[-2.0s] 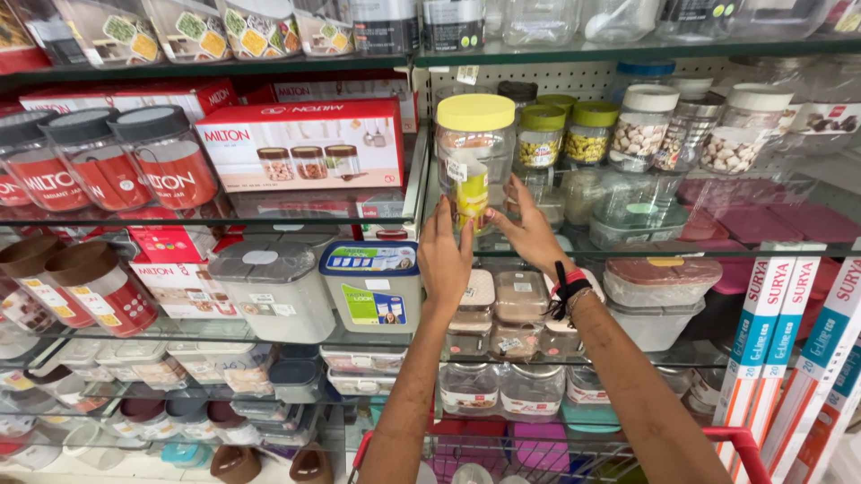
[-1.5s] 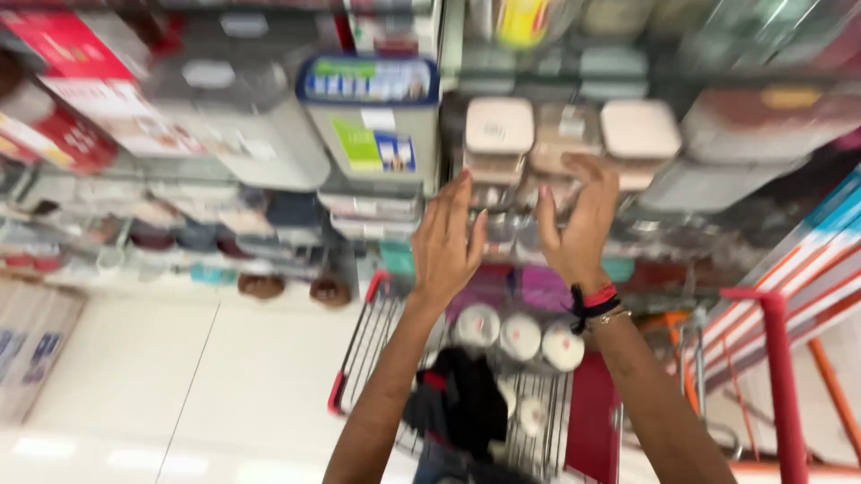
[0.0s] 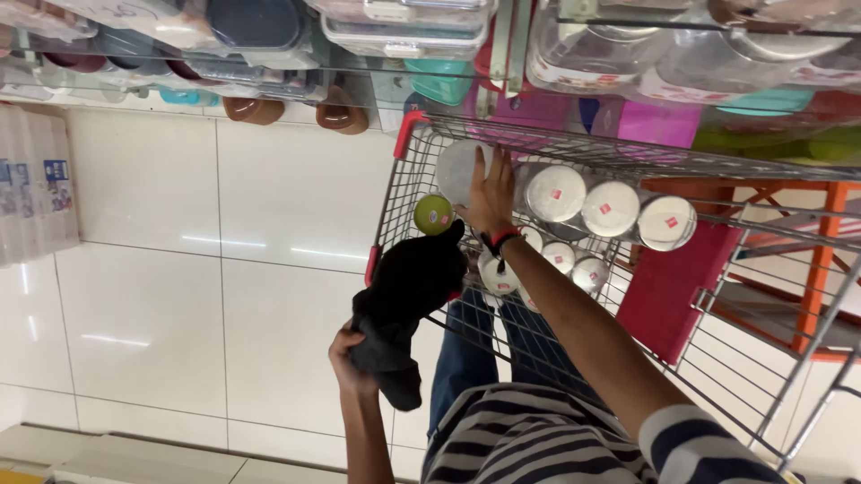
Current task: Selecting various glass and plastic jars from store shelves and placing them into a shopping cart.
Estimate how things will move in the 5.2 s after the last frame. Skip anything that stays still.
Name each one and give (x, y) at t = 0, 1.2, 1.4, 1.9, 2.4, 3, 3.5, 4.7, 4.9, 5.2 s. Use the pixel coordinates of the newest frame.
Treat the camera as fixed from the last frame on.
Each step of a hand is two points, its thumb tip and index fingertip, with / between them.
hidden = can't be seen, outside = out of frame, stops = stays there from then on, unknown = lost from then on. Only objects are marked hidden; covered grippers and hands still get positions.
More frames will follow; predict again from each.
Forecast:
plastic jar with yellow flower print: (461, 173) (547, 315) (549, 319) (573, 318) (577, 336) (611, 311) (591, 345) (597, 356) (603, 331) (633, 333)
black cloth with red and grey patches: (401, 302) (513, 301) (509, 300) (498, 330) (521, 309) (537, 360) (532, 329) (528, 319) (538, 342) (533, 347)
left hand: (361, 335)/(372, 316) (554, 345)/(542, 306) (568, 316)/(564, 287) (532, 303)/(515, 281) (559, 278)/(564, 261) (587, 405)/(612, 402) (591, 329)/(611, 318) (577, 309)/(596, 288) (618, 380)/(639, 365) (566, 354)/(583, 338)
right hand: (456, 209)/(481, 149) (519, 354)/(574, 262) (519, 358)/(583, 273) (539, 361)/(636, 273) (537, 372)/(639, 303) (584, 354)/(710, 282) (556, 403)/(669, 299) (573, 414)/(672, 297) (581, 398)/(688, 292) (608, 398)/(739, 284)

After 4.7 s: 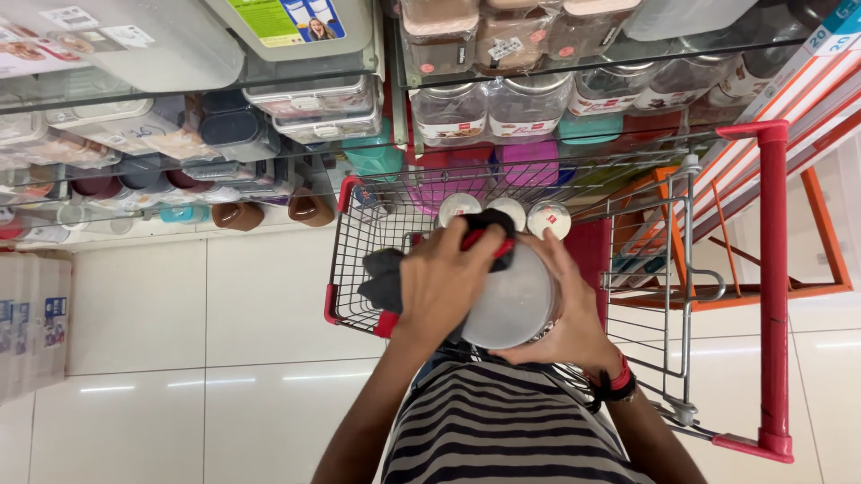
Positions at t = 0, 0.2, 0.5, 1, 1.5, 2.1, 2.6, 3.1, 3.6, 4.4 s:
plastic jar with yellow flower print: (507, 293) (510, 271) (528, 265) (542, 251) (515, 288) (513, 258) (512, 232) (530, 276) (526, 258) (523, 243)
black cloth with red and grey patches: (433, 269) (448, 289) (450, 295) (474, 262) (477, 262) (474, 337) (480, 320) (427, 268) (483, 334) (447, 306)
left hand: (487, 257)/(495, 234) (526, 310)/(537, 291) (484, 298)/(493, 280) (543, 302)/(529, 268) (494, 238)/(483, 207) (437, 236)/(478, 234) (437, 265)/(484, 248) (453, 229)/(455, 220) (458, 283)/(468, 276) (485, 295)/(448, 238)
right hand: (500, 349)/(554, 228) (506, 334)/(568, 221) (519, 326)/(603, 204) (568, 255)/(599, 211) (594, 262)/(571, 210) (606, 256)/(572, 216) (492, 305)/(569, 239) (554, 320)/(613, 224) (611, 277)/(601, 227) (511, 264)/(569, 203)

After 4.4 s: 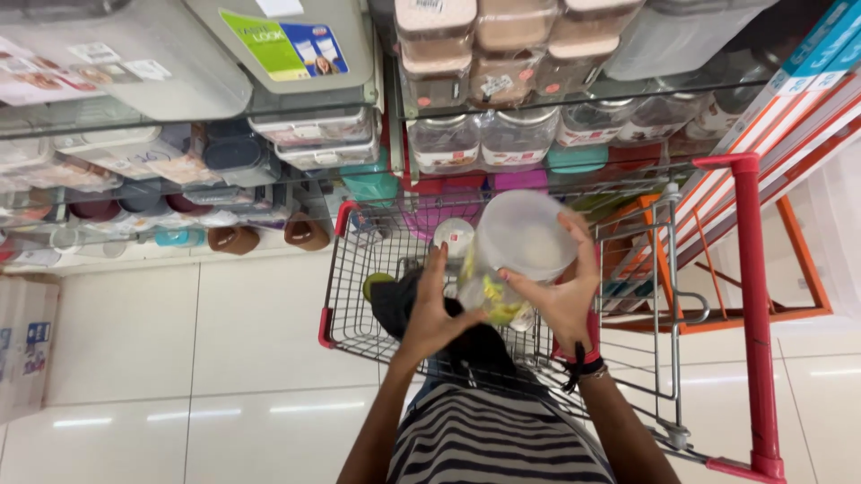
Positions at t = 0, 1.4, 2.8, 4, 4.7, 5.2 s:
plastic jar with yellow flower print: (515, 255) outside hidden hidden hidden hidden
black cloth with red and grey patches: (451, 329) (451, 329) (451, 329) (402, 283) (426, 265) (425, 273)
three-pack of steel-lidded jars: (474, 235) (474, 235) (474, 235) (469, 259) (486, 298) (493, 292)
left hand: (479, 305)/(443, 249) outside (452, 258)/(442, 241) (407, 286)/(410, 277) (462, 240)/(436, 220) (405, 234)/(396, 228)
right hand: (504, 276)/(559, 217) outside (490, 216)/(497, 194) (480, 272)/(502, 220) (481, 305)/(508, 257) (486, 305)/(518, 255)

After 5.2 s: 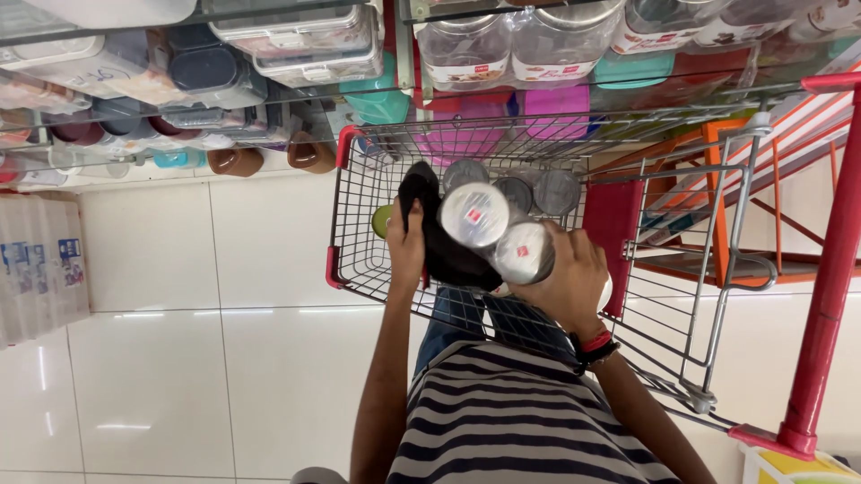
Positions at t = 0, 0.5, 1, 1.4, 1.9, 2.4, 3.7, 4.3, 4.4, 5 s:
black cloth with red and grey patches: (437, 239) (431, 241) (437, 235) (422, 237) (467, 236) (473, 237) (450, 279) (456, 232) (452, 242) (406, 198)
three-pack of steel-lidded jars: (521, 251) (493, 247) (505, 253) (516, 256) (516, 240) (522, 240) (566, 212) (530, 232) (519, 243) (496, 300)
left hand: (418, 204)/(409, 199) (438, 228)/(440, 220) (446, 233)/(446, 227) (436, 237)/(421, 222) (517, 259)/(492, 219) (512, 278)/(488, 240) (465, 331)/(454, 300) (533, 307)/(519, 289) (503, 288)/(492, 277) (411, 228)/(427, 209)
right hand: (506, 283)/(544, 226) (505, 281)/(533, 223) (534, 275)/(525, 249) (539, 271)/(529, 247) (530, 271)/(548, 198) (580, 266)/(560, 214) (620, 237)/(565, 217) (575, 246)/(525, 239) (572, 251)/(528, 240) (556, 289)/(526, 292)

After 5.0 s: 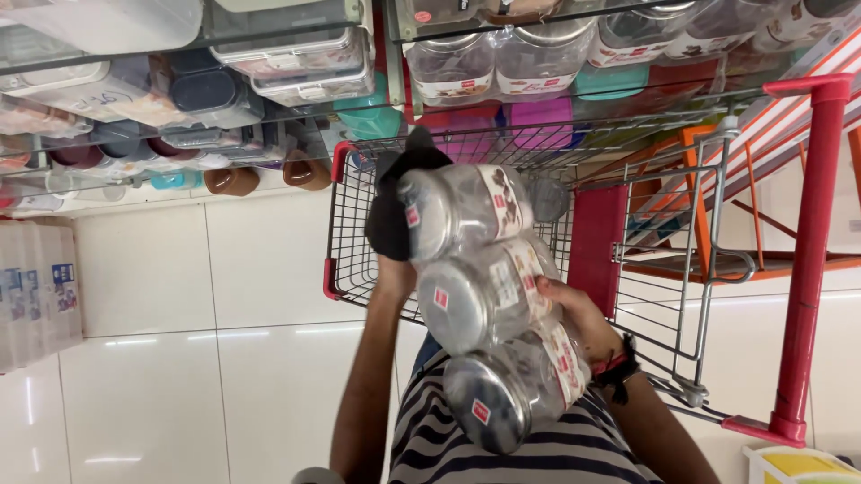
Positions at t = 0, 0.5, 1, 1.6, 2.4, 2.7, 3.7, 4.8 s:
black cloth with red and grey patches: (397, 199) (436, 237) (472, 241) (421, 237) (473, 186) (489, 189) (409, 170) (482, 236)
three-pack of steel-lidded jars: (491, 296) (532, 264) (519, 289) (489, 268) (522, 249) (518, 238) (524, 263) (530, 254)
left hand: (403, 229)/(419, 209) (486, 302)/(510, 270) (478, 190)/(478, 154) (434, 210)/(449, 191) (443, 225)/(437, 213) (454, 243)/(445, 230) (397, 192)/(398, 182) (449, 234)/(446, 219)
right hand: (549, 283)/(520, 287) (518, 302)/(553, 214) (496, 318)/(537, 238) (497, 330)/(524, 248) (560, 259)/(537, 253) (569, 248)/(523, 242) (587, 297)/(559, 275) (581, 255)/(530, 255)

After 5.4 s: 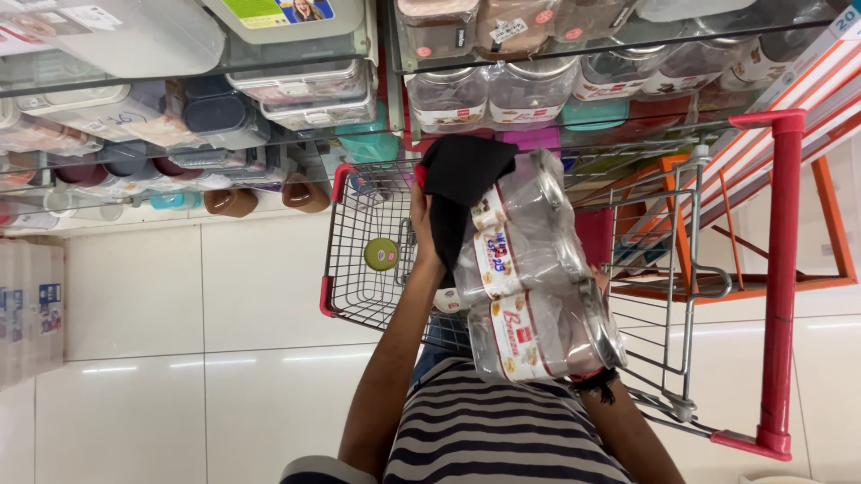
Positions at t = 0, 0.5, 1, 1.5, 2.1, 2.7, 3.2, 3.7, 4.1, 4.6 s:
black cloth with red and grey patches: (457, 188) (437, 244) (466, 306) (416, 280) (416, 280) hidden hidden hidden hidden hidden
three-pack of steel-lidded jars: (527, 266) (525, 259) (552, 222) (534, 272) (585, 231) outside outside outside outside outside
left hand: (430, 186)/(435, 170) (428, 247)/(447, 235) (457, 329)/(466, 300) (457, 251)/(431, 200) (488, 244)/(461, 198) outside outside outside outside outside
right hand: (599, 274)/(540, 265) (596, 272)/(554, 279) (610, 242)/(585, 237) (630, 267)/(593, 255) (794, 307)/(712, 227) outside outside outside outside outside

